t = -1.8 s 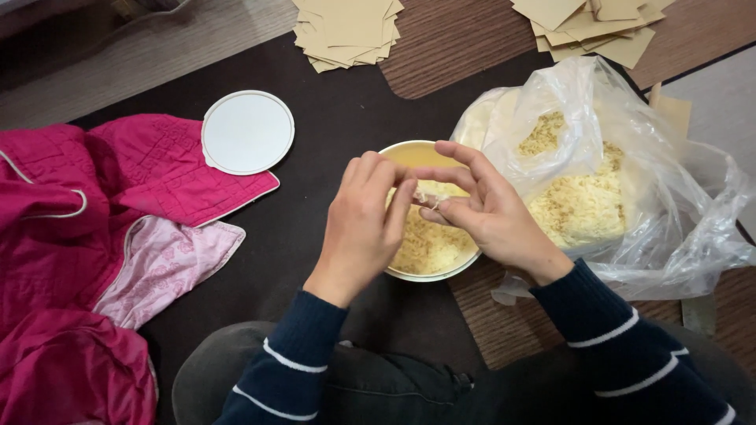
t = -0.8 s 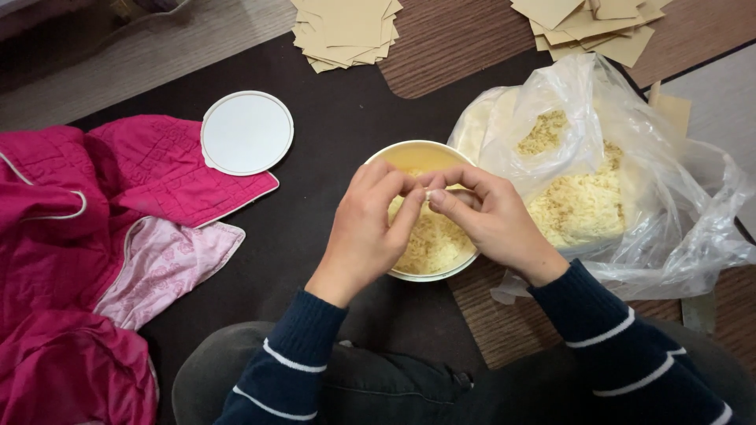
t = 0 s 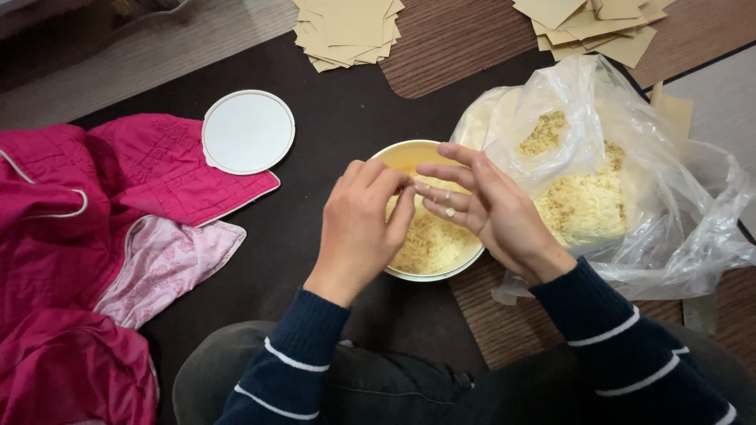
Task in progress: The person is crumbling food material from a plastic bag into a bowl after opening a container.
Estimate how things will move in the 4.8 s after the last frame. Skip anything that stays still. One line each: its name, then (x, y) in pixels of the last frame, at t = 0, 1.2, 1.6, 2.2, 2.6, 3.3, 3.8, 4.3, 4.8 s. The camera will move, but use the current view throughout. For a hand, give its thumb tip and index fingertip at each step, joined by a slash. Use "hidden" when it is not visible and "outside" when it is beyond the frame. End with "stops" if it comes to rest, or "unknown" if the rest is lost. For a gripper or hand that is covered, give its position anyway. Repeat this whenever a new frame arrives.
small pale food scrap: (449, 211) (427, 190) (427, 188) (430, 193) (428, 200) hidden hidden hidden hidden
left hand: (411, 193)/(409, 192) (424, 194)/(423, 198) (421, 192)/(419, 199) (428, 197)/(423, 201) (424, 200)/(417, 206) (409, 188)/(407, 192) (385, 184)/(391, 180) (385, 183)/(400, 171) (404, 219)/(403, 194)
right hand: (483, 155)/(442, 148) (437, 192)/(434, 196) (431, 195)/(431, 192) (435, 187)/(435, 184) (429, 194)/(428, 196) (436, 182)/(430, 186) (439, 208)/(438, 179) (433, 211)/(423, 163) (495, 143)/(455, 145)

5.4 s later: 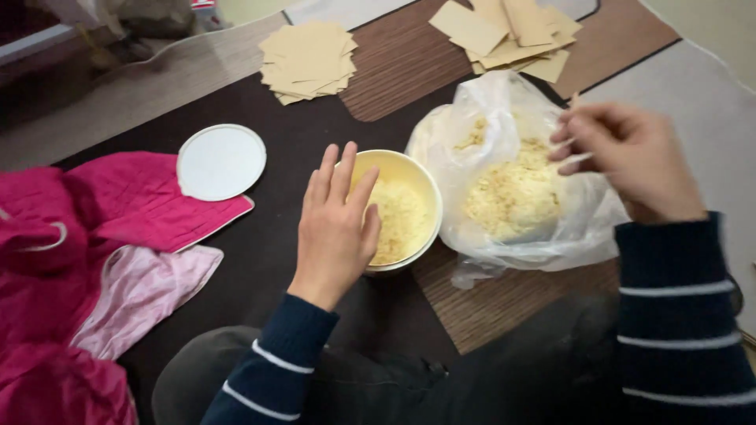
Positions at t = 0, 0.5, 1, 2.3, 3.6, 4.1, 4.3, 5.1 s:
whitish food lump: hidden hidden hidden (428, 138) (393, 214) (402, 210) (396, 212) (395, 210)
left hand: (369, 211)/(373, 169) (380, 216)/(384, 186) (383, 212)/(386, 183) (355, 195)/(352, 168) (361, 198)/(362, 204) (352, 194)/(356, 208) (375, 207)/(371, 208) (366, 205)/(366, 212)
right hand: (574, 124)/(565, 123) (514, 193)/(520, 174) (536, 172)/(540, 171) (445, 108)/(420, 116) (381, 202)/(377, 193) (387, 195)/(387, 193) (381, 200)/(382, 198) (378, 206)/(377, 203)

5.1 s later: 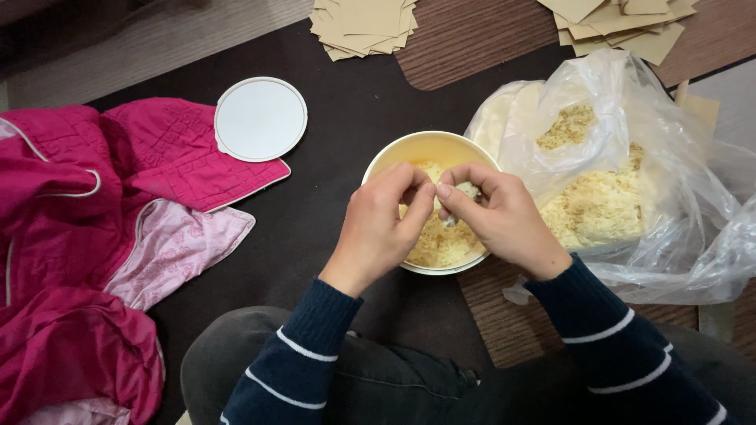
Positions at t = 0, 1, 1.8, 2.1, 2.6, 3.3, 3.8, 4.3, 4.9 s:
left hand: (429, 189)/(427, 197) (420, 181)/(417, 185) (431, 193)/(431, 186) (434, 189)/(429, 169) (428, 182)/(423, 184) (428, 178)/(421, 191) (437, 192)/(432, 168) (409, 170)/(411, 170) (417, 168)/(415, 171)
right hand: (441, 191)/(437, 187) (435, 188)/(433, 191) (459, 182)/(442, 156) (469, 185)/(446, 155) (446, 186)/(442, 170) (442, 186)/(438, 182) (458, 170)/(440, 163) (472, 161)/(456, 152) (455, 182)/(447, 156)

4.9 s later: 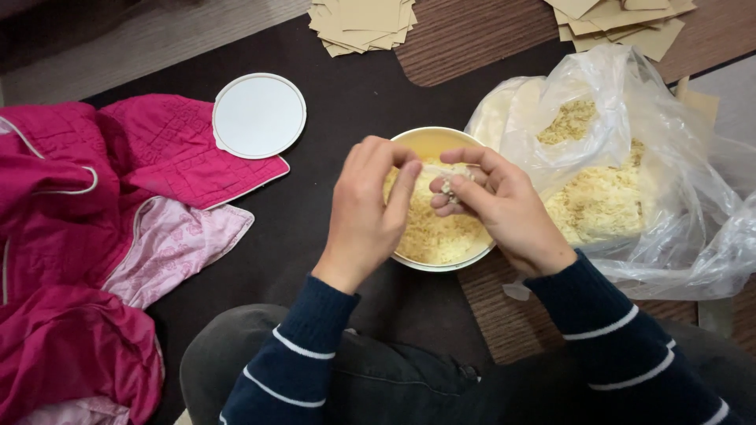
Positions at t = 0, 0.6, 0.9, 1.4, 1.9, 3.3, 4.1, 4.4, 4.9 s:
whitish food lump: (451, 188) (458, 178) (448, 188) (458, 182) (469, 183) (473, 180) (453, 181) (450, 185) (459, 185)
left hand: (418, 165)/(415, 168) (411, 184)/(413, 169) (437, 191)/(433, 187) (419, 170)/(421, 172) (396, 159)/(398, 164) (399, 162)/(400, 176) (424, 177)/(419, 179) (431, 183)/(423, 174) (407, 165)/(406, 173)
right hand: (456, 179)/(447, 153) (464, 183)/(453, 144) (451, 190)/(443, 152) (451, 177)/(438, 170) (448, 175)/(443, 180) (443, 189)/(450, 164) (454, 179)/(443, 157) (452, 176)/(442, 155) (461, 169)/(452, 164)

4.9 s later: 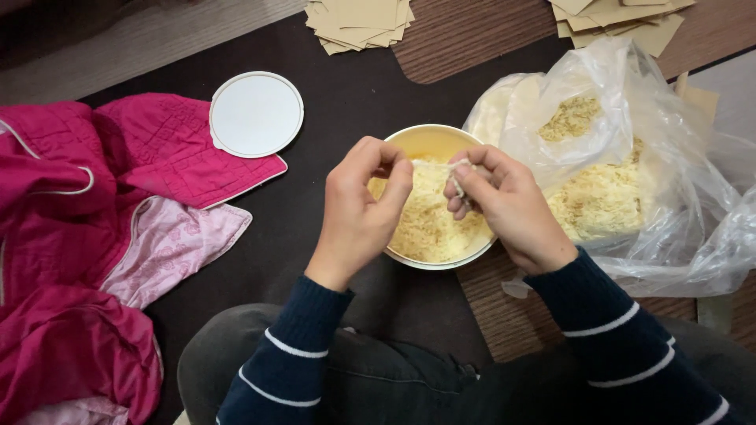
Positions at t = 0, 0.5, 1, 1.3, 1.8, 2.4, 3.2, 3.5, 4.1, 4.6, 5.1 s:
whitish food lump: (459, 183) (458, 184) (467, 185) (474, 178) (467, 183) (470, 180) (446, 194) (451, 188) (464, 183) (463, 187) (476, 178)
left hand: (406, 163)/(406, 171) (413, 171)/(415, 185) (427, 179)/(424, 183) (401, 162)/(400, 167) (429, 185)/(427, 187) (423, 186)/(418, 187) (432, 188)/(429, 175) (410, 162)/(411, 168) (425, 175)/(425, 184) (425, 186)/(424, 186) (400, 169)/(401, 169)
right hand: (462, 167)/(452, 161) (444, 175)/(431, 170) (442, 177)/(438, 183) (452, 167)/(446, 175) (444, 171)/(440, 181) (449, 167)/(443, 180) (451, 183)/(439, 140) (456, 184)/(441, 154) (442, 175)/(436, 175) (439, 178)/(434, 184) (455, 167)/(450, 171)

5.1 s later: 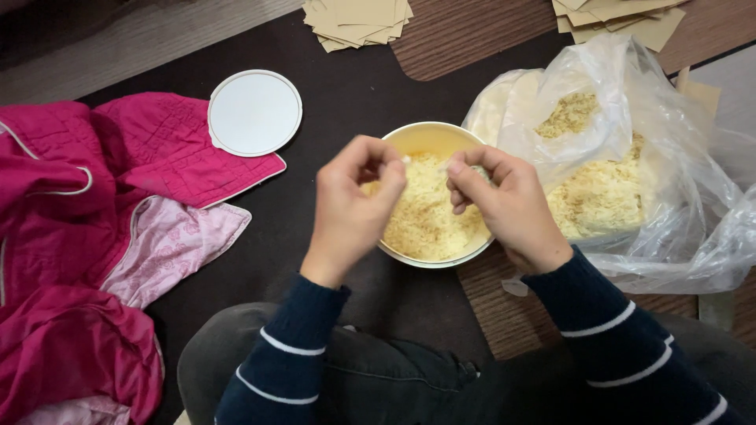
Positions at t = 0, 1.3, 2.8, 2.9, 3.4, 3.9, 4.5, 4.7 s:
whitish food lump: (476, 175) (462, 183) (456, 183) (459, 184) (468, 179) stops
left hand: (399, 167)/(400, 166) (428, 183)/(423, 186) (422, 171)/(419, 174) (423, 172)/(420, 177) (409, 156)/(406, 165) (407, 159)/(405, 177) (429, 188)/(422, 193) (427, 186)/(423, 192)
right hand: (454, 163)/(449, 168) (438, 174)/(434, 179) (442, 180)/(429, 178) (437, 179)/(429, 182) (438, 187)/(439, 161) (444, 174)/(436, 177) stops

